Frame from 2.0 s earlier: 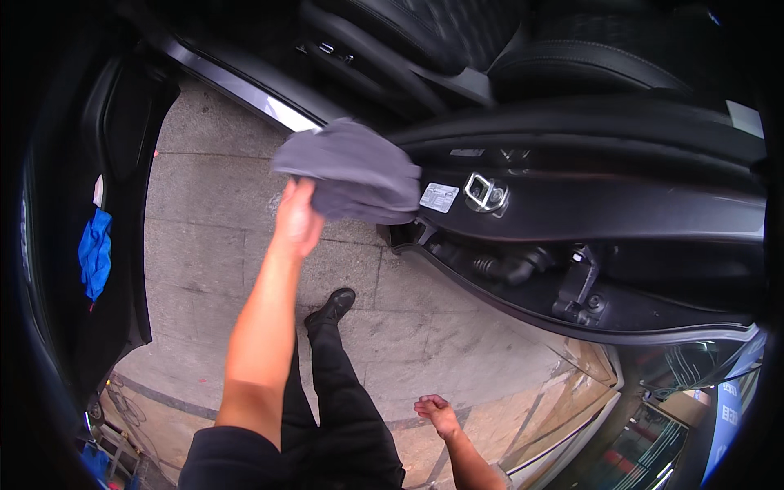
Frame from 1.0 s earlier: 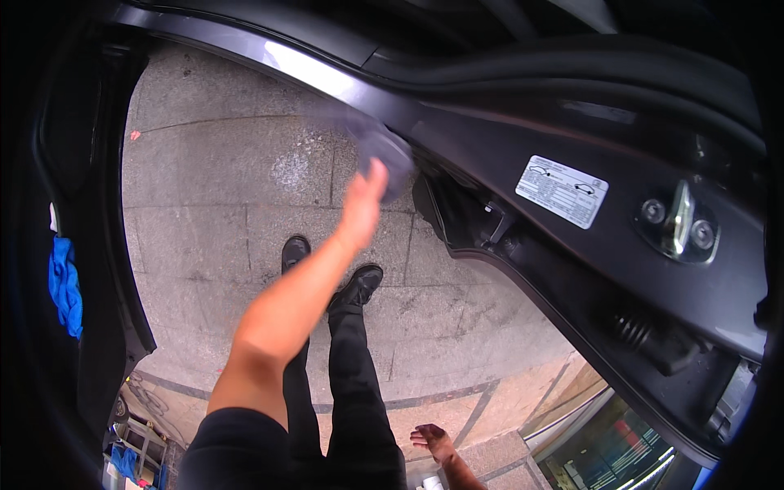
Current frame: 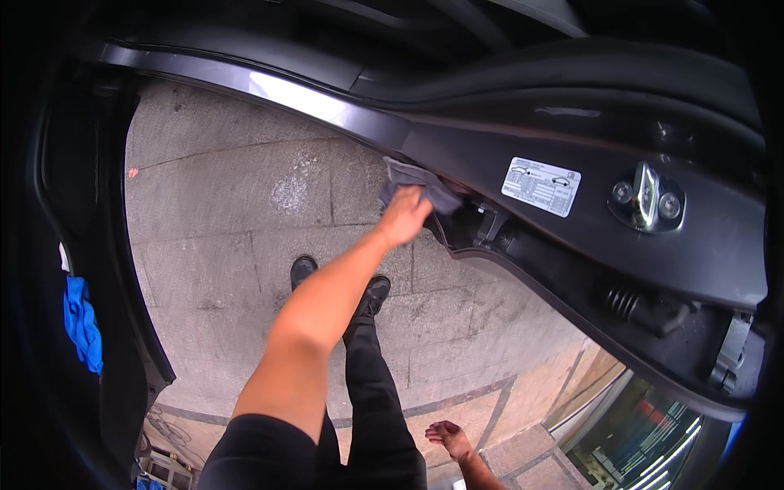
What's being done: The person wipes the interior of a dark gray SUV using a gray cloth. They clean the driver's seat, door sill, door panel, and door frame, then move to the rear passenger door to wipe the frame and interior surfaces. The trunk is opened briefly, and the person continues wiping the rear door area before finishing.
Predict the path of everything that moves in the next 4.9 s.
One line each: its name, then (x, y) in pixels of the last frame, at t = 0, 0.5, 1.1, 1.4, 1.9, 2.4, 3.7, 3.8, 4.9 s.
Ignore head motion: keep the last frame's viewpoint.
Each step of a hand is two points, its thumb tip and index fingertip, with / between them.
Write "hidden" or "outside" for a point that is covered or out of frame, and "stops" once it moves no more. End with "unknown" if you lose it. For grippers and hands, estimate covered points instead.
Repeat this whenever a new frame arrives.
gray cloth: (416, 186) (415, 230) (137, 181) (109, 93) (132, 57) (250, 96) (147, 81) (149, 81) (372, 149)
left hand: (433, 205)/(431, 198) (381, 220)/(403, 215) (133, 170)/(134, 164) (103, 79)/(100, 88) (134, 41)/(133, 53) (267, 90)/(246, 88) (136, 81)/(154, 73) (139, 80)/(157, 72) (370, 127)/(367, 141)
right hand: (436, 425)/(431, 427) (430, 415)/(426, 417) (382, 182)/(380, 168) outside outside outside outside outside outside

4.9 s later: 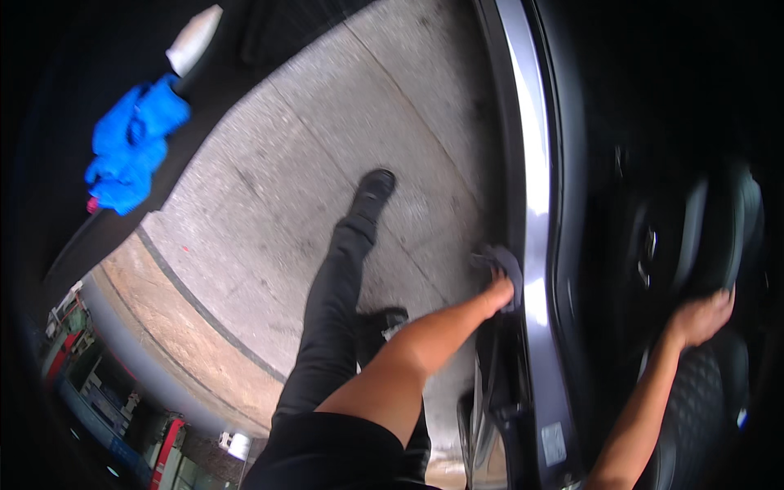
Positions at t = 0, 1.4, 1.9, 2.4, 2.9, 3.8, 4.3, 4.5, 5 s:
gray cloth: (502, 272) (443, 298) (358, 168) outside (298, 65) (220, 107) (192, 126) (164, 175) (171, 175)
left hand: (522, 268)/(503, 257) (448, 291)/(456, 294) (342, 126)/(364, 113) (357, 7)/outside (250, 48)/(258, 39) (231, 71)/(250, 51) (155, 158)/(170, 133) (168, 165)/(177, 145) (155, 193)/(167, 178)
right hand: (726, 293)/(733, 284) (721, 273)/(732, 276) (370, 374)/(377, 367) (284, 324)/(286, 316) (291, 361)/(289, 359) (283, 356)/(277, 352) (288, 372)/(287, 366) (267, 377)/(266, 373) (224, 380)/(220, 376)

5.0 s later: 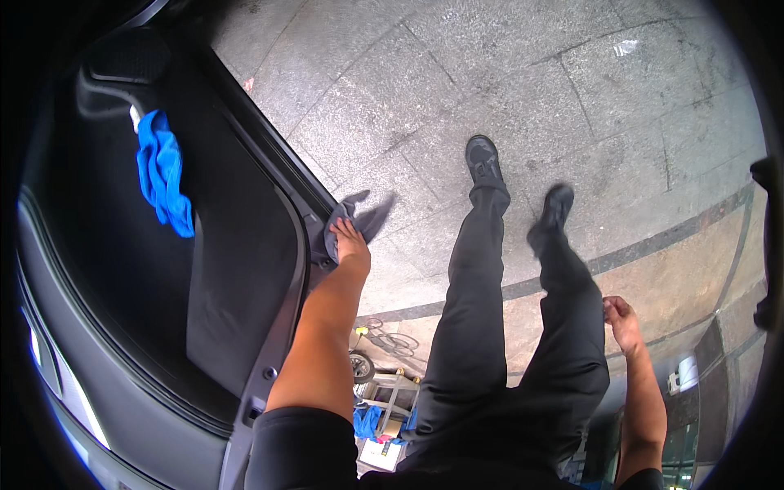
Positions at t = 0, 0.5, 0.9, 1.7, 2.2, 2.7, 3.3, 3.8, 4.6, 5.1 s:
gray cloth: (352, 222) (341, 252) (358, 233) (309, 334) (329, 268) (252, 419) outside (274, 346) hidden hidden
left hand: (359, 248)/(355, 230) (345, 274)/(345, 255) (359, 259)/(357, 245) (312, 349)/(309, 331) (317, 294)/(317, 274) (261, 429)/(249, 416) outside (276, 358)/(259, 344) unknown
right hand: (608, 300)/(602, 303) (603, 339)/(601, 341) (573, 352)/(570, 356) (568, 356)/(566, 358) (565, 363)/(562, 365) (607, 342)/(605, 343) (651, 345)/(647, 345) (685, 346)/(681, 346) unknown

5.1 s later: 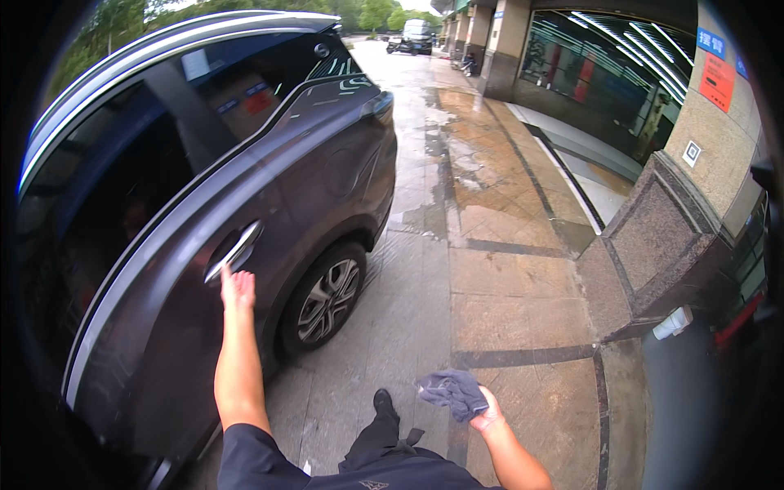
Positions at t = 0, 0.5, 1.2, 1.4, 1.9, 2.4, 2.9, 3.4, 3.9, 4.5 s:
gray cloth: (453, 393) (494, 338) (435, 300) (414, 313) (335, 320) (222, 155) (145, 92) (183, 143) (228, 193) (220, 174)
dark gray SUV rear door: (153, 276) (165, 238) (191, 418) outside outside hidden hidden hidden hidden hidden
left hand: (220, 264)/(237, 270) (206, 271)/(213, 270) outside/(308, 481) unknown
right hand: (474, 385)/(458, 381) (506, 327)/(493, 326) (432, 294)/(425, 296) (412, 306)/(404, 310) (339, 296)/(330, 314) (225, 191)/(220, 165) (155, 106)/(153, 89) (185, 149)/(179, 139) (235, 203)/(226, 188) (238, 183)/(229, 163)

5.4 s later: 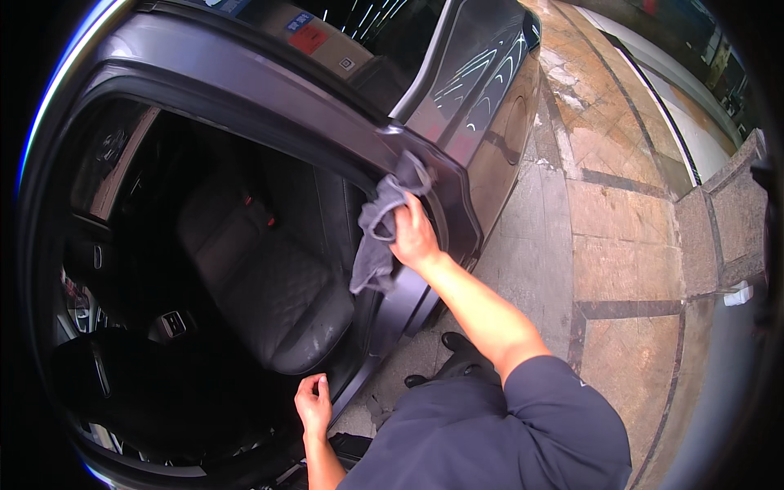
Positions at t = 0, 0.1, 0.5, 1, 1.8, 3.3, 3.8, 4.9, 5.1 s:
gray cloth: (386, 224) (395, 247) (433, 198) (452, 224) (417, 283) (78, 100) hidden (189, 481) (180, 466)
left hand: (322, 381)/(322, 379) (321, 384)/(320, 383) (324, 385)/(324, 385) (330, 387)/(329, 387) (338, 398)/(337, 398) (366, 415)/(365, 415) (352, 448)/(348, 446) (364, 464)/(363, 465) (361, 466)/(360, 466)
right hand: (396, 233)/(394, 200) (408, 247)/(409, 217) (448, 212)/(442, 191) (457, 254)/(458, 226) (408, 292)/(413, 282) (67, 143)/(56, 113) unknown

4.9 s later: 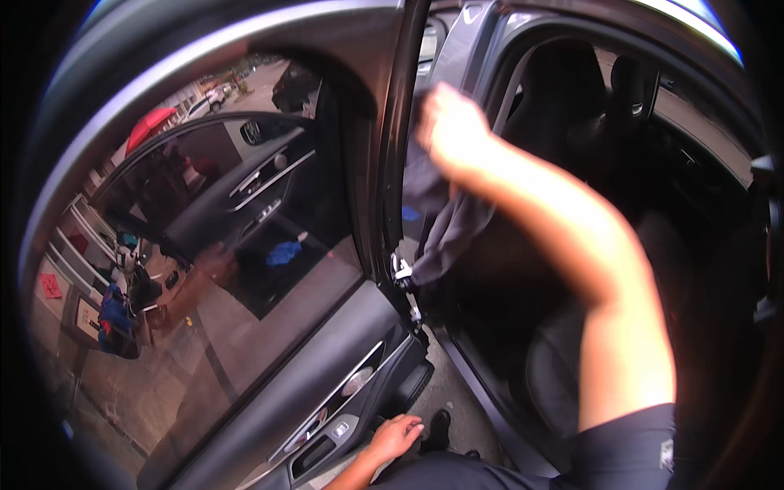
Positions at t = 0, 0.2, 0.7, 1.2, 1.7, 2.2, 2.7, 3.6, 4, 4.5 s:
gray cloth: (443, 202) (464, 197) (414, 304) (487, 90) (422, 268) (378, 234) (382, 277) (382, 151) (388, 266) (597, 31)
left hand: (423, 429)/(419, 420) (422, 426)/(419, 419) (408, 437)/(403, 429) (429, 430)/(427, 422) (402, 439)/(398, 431) (403, 443)/(400, 435) (395, 449)/(392, 442) (417, 437)/(413, 427) (428, 441)/(425, 430) (476, 416)/(477, 402)
right hand: (428, 138)/(437, 130) (422, 173)/(427, 161) (415, 309)/(422, 305) (457, 38)/(471, 36) (410, 285)/(412, 263) (370, 272)/(378, 239) (388, 259)/(389, 252) (392, 101)/(408, 79) (389, 212)/(415, 195) (580, 51)/(569, 35)

